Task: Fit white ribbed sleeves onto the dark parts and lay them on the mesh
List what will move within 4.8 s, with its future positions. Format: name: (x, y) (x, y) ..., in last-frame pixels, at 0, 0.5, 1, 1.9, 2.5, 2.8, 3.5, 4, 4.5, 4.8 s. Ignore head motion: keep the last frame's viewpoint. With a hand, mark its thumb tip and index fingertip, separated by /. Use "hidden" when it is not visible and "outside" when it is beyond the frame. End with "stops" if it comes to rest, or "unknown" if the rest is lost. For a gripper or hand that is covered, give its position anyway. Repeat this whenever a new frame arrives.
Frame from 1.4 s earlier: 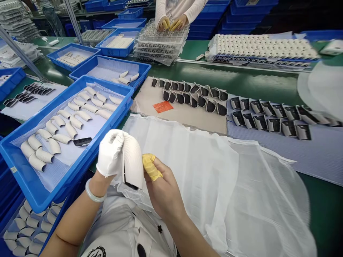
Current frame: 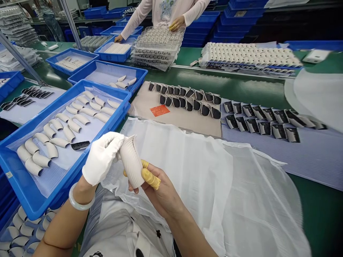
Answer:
white ribbed sleeve assembly: (132, 163) (136, 166) (136, 167) (132, 161) (134, 154) (136, 161) (136, 153) (143, 137) (140, 145) (140, 149)
left hand: (125, 136)/(126, 143) (128, 140)/(129, 143) (137, 150)/(132, 144) (131, 144)/(130, 137) (128, 141)/(128, 133) (132, 135)/(128, 138) (132, 134)/(127, 139) (141, 124)/(139, 125) (138, 129)/(133, 134) (139, 131)/(133, 134)
right hand: (141, 166)/(129, 172) (147, 165)/(131, 174) (146, 168)/(130, 174) (140, 161)/(126, 164) (138, 162)/(134, 156) (151, 160)/(139, 158) (148, 155)/(149, 163) (143, 146)/(154, 150) (151, 139)/(148, 147) (145, 142)/(145, 152)

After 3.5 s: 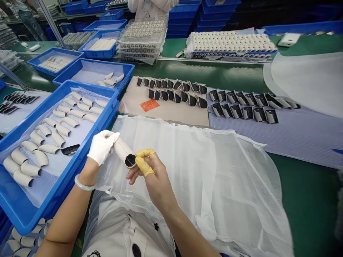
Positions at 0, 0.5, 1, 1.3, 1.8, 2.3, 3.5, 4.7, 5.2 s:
white ribbed sleeve assembly: (124, 152) (131, 135) (129, 144) (129, 148) (128, 157) (136, 150) (132, 130) (128, 126) (126, 127)
left hand: (120, 132)/(116, 139) (129, 122)/(127, 123) (126, 127)/(122, 132) (127, 129)/(122, 133) (136, 132)/(132, 135) (135, 128)/(136, 130) (129, 119)/(129, 121) (140, 111)/(137, 109) (70, 143)/(73, 140)
right hand: (135, 153)/(137, 161) (131, 144)/(143, 146) (137, 137)/(135, 145) (132, 140)/(133, 150) (130, 148)/(121, 157) (141, 144)/(127, 149) (130, 138)/(135, 129) (122, 140)/(122, 136) (104, 121)/(102, 119)

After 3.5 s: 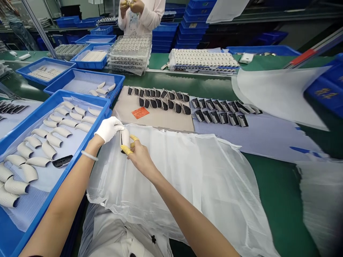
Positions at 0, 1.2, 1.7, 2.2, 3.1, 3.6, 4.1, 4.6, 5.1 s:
white ribbed shell with dark inside: (62, 161) (62, 161) (62, 161) (57, 163) (43, 168) (54, 191) (74, 186) (91, 181) (88, 192)
white ribbed shell: (94, 111) (94, 111) (94, 111) (91, 113) (72, 117) (58, 188) (81, 183) (94, 181) (94, 185)
left hand: (122, 128)/(122, 129) (131, 119)/(129, 117) (62, 154)/(65, 151) unknown
right hand: (123, 146)/(128, 137) (115, 148)/(116, 143) (96, 130)/(95, 128) (90, 123)/(92, 119) (77, 127)/(78, 121) (63, 192)/(61, 183) (81, 197)/(78, 180) (101, 182)/(85, 195) (89, 196)/(91, 178)

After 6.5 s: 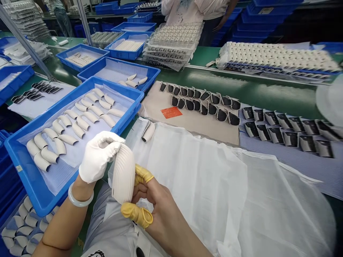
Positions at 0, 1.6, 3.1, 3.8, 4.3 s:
white ribbed shell with dark inside: (123, 175) (122, 172) (137, 163) (138, 166) (135, 172)
white ribbed shell: (128, 175) (130, 169) (144, 160) (145, 167) (140, 170)
left hand: (121, 142)/(120, 142) (128, 137)/(130, 141) (147, 171)/(139, 137) (147, 177)/(141, 141) (131, 139)/(130, 146)
right hand: (118, 209)/(122, 182) (141, 166)/(136, 181) (147, 171)/(135, 166) (152, 172)/(135, 180) (144, 171)/(128, 171)

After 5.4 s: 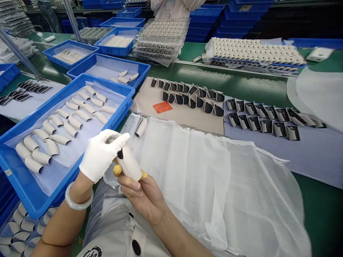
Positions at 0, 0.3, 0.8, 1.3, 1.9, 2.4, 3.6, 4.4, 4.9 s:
white ribbed shell with dark inside: (126, 165) (128, 163) (129, 154) (127, 162) (132, 157) (130, 155) (135, 147) (131, 147) (131, 147)
white ribbed shell: (132, 162) (133, 161) (133, 153) (133, 160) (136, 154) (134, 152) (138, 145) (135, 148) (135, 148)
left hand: (128, 134)/(121, 141) (133, 145)/(125, 136) (124, 137)/(125, 134) (129, 137)/(126, 136) (132, 137)/(124, 143) (125, 135)/(119, 141) (137, 135)/(137, 136) (73, 143)/(74, 138) (76, 99)/(75, 99)
right hand: (128, 173)/(121, 161) (127, 166)/(125, 160) (140, 157)/(125, 159) (137, 164)/(133, 157) (148, 158)/(148, 166) (143, 164)/(142, 165) (133, 158)/(130, 158) (124, 124)/(121, 124) (102, 123)/(104, 119)

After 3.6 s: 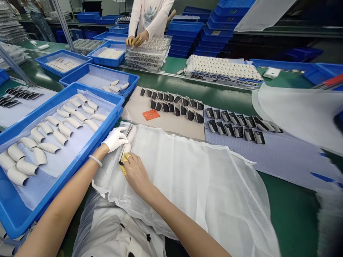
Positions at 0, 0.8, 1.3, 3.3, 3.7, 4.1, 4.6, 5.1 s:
white ribbed shell: (92, 125) (92, 125) (91, 125) (79, 138) (80, 137) (82, 134) (104, 174) (105, 173)
white ribbed shell: (88, 110) (88, 110) (88, 110) (47, 135) (38, 160) (55, 175) (100, 178) (99, 177)
left hand: (127, 142)/(127, 142) (61, 151)/(63, 146) (67, 107)/(66, 106) (41, 123)/(44, 126) (37, 137)/(41, 147) (41, 149)/(58, 150) (96, 158)/(100, 155) (99, 152)/(100, 153)
right hand: (123, 164)/(120, 164) (113, 131)/(111, 131) (93, 130)/(95, 126) (85, 136)/(86, 132) unknown

